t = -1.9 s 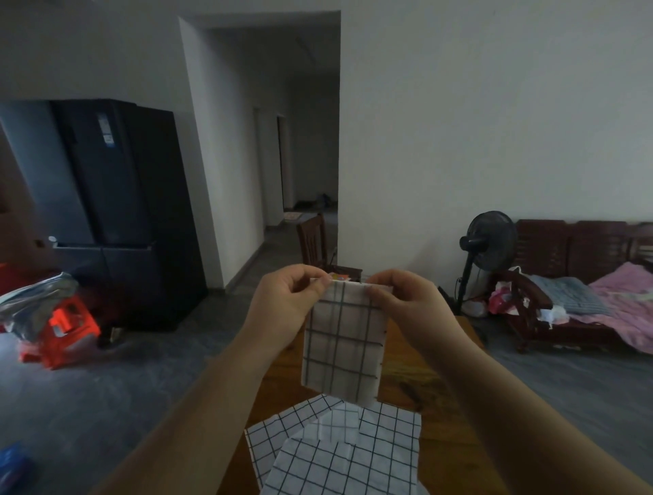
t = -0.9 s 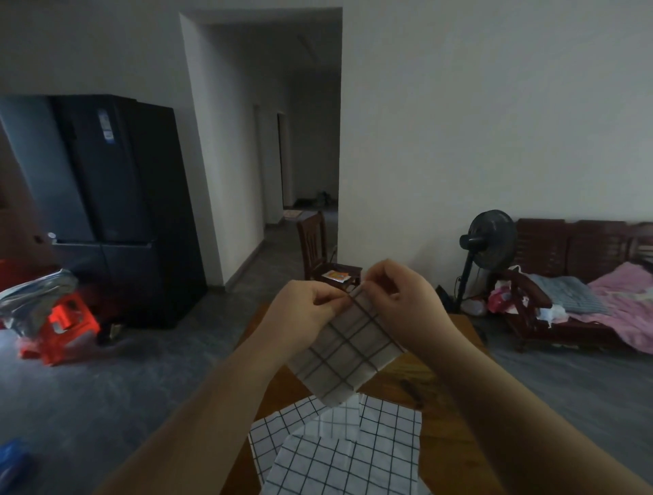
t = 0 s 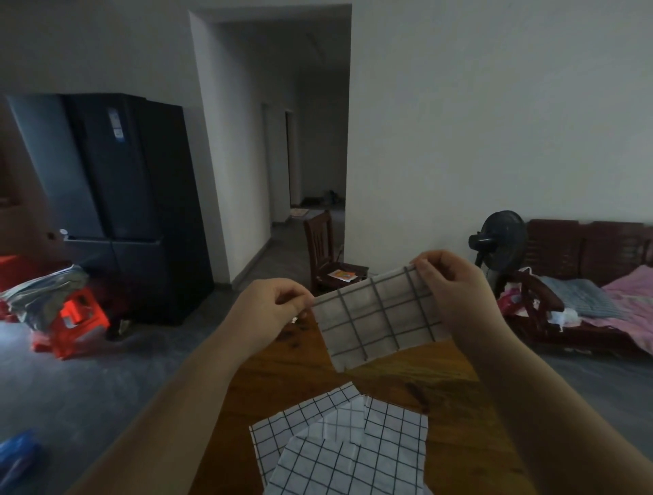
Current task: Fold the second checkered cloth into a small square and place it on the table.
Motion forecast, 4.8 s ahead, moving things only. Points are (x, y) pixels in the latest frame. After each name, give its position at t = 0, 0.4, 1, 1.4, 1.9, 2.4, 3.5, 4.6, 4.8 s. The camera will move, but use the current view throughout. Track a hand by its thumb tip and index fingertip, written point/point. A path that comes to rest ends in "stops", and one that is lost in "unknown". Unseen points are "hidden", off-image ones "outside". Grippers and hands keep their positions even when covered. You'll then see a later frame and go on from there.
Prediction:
small folded white checkered cloth: (380, 318) (365, 339) (400, 336) (405, 341) (401, 314) (417, 314) (413, 358) (416, 351) (419, 355)
left hand: (311, 299)/(318, 297) (383, 296)/(387, 296) (339, 326)/(348, 330) (395, 310)/(399, 312) (376, 286)/(383, 289) (375, 312)/(388, 309) (384, 307)/(407, 304) (386, 312)/(394, 312) (391, 318)/(398, 315)
right hand: (420, 259)/(410, 264) (384, 286)/(378, 289) (433, 272)/(423, 276) (431, 276)/(422, 278) (428, 322)/(413, 317) (442, 310)/(435, 300) (408, 319)/(408, 321) (419, 307)/(408, 305) (412, 309)/(407, 309)

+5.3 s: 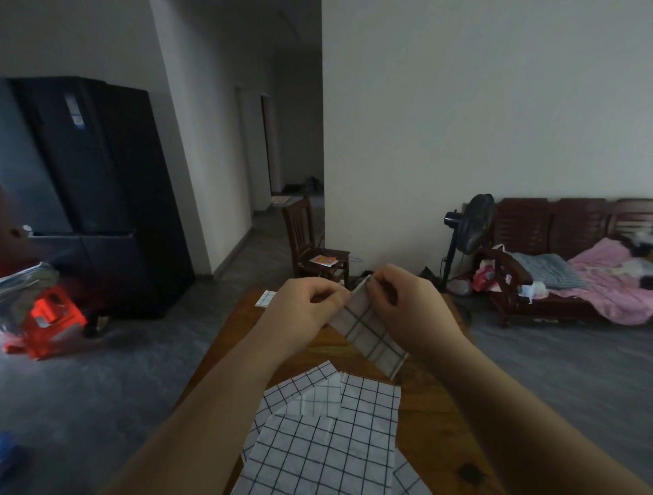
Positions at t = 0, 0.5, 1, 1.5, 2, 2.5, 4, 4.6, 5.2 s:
small folded white checkered cloth: (369, 328) (365, 327) (362, 328) (363, 336) (362, 320) (343, 332) outside outside outside
left hand: (346, 290)/(352, 290) (340, 290)/(345, 289) (337, 292)/(340, 290) (354, 278)/(360, 282) (340, 269)/(344, 274) (316, 305)/(313, 305) outside outside outside
right hand: (368, 281)/(369, 291) (365, 271)/(360, 282) (363, 281)/(354, 292) (359, 291)/(354, 301) (383, 302)/(374, 311) (375, 316)/(363, 322) outside outside outside

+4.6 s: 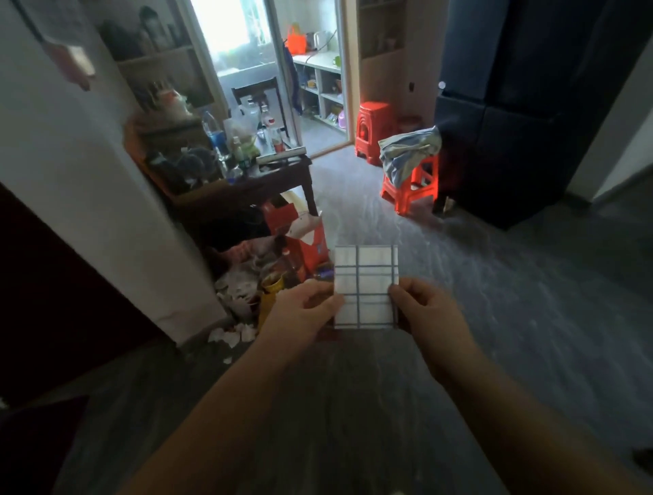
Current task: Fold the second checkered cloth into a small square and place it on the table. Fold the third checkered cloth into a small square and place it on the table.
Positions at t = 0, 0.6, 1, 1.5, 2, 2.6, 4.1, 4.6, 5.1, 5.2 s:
small folded white checkered cloth: (365, 287) (506, 214) (586, 177) outside outside outside outside outside hidden hidden
left hand: (341, 294)/(345, 286) (487, 188)/(492, 186) (576, 140)/(575, 144) outside outside outside outside outside outside outside
right hand: (392, 288)/(379, 292) (530, 192)/(524, 195) (609, 147)/(605, 148) outside outside outside outside outside outside outside

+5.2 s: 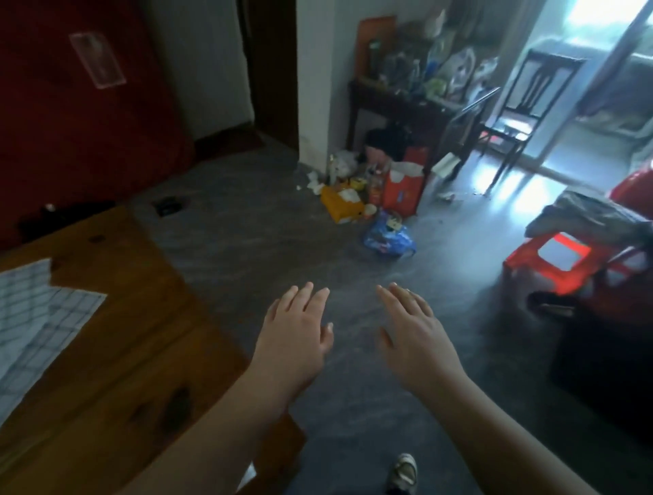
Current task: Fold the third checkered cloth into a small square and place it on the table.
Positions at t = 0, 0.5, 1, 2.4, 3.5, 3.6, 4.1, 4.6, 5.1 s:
white checkered cloth: (15, 304) (15, 304) (15, 304) (15, 304) (15, 304) (15, 304) (15, 304) (15, 304) outside
left hand: (333, 316)/(325, 277) (465, 225)/(454, 198) (348, 149)/(337, 133) (118, 68)/(97, 61) outside outside outside (14, 261)/(9, 274) (9, 265)/(9, 270)
right hand: (377, 327)/(381, 282) (498, 221)/(506, 193) (372, 138)/(377, 116) (131, 53)/(121, 42) outside outside outside outside outside

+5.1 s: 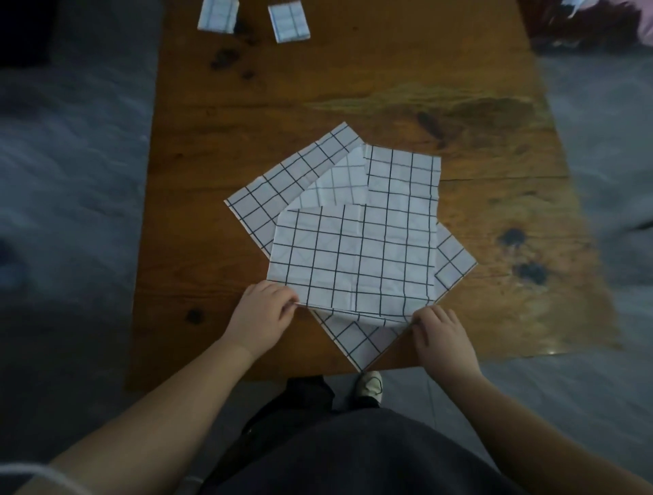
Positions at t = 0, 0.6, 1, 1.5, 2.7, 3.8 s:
white checkered cloth: (361, 234) (367, 234) (392, 283) (399, 286) (371, 260) (355, 234)
left hand: (295, 303)/(300, 300) (299, 303)/(299, 295) (352, 396)/(343, 373) (346, 352)/(352, 346) (321, 243)/(320, 230) (310, 222)/(313, 213)
right hand: (420, 328)/(415, 326) (462, 292)/(454, 281) (487, 364)/(476, 356) (494, 323)/(484, 315) (438, 255)/(432, 259) (406, 242)/(401, 244)

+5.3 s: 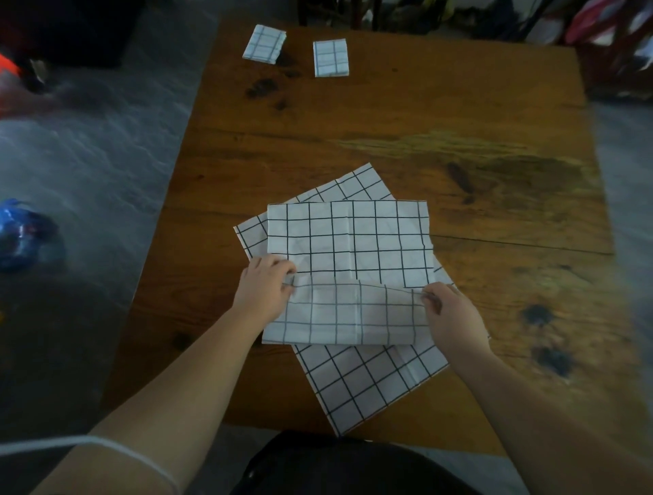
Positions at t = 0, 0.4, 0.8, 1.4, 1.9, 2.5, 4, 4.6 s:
white checkered cloth: (352, 280) (349, 272) (347, 244) stops
left hand: (291, 283)/(295, 267) (280, 262)/(281, 261) (282, 192)/(282, 193) (291, 212)/(287, 185) (335, 319)/(337, 289) (306, 317)/(303, 284) (320, 296)/(326, 286) (331, 285)/(331, 285)
right hand: (429, 296)/(422, 293) (429, 274)/(422, 277) (420, 213)/(418, 219) (410, 216)/(423, 200) (349, 319)/(347, 291) (389, 320)/(397, 288) (367, 301)/(362, 297) (353, 292)/(355, 289)

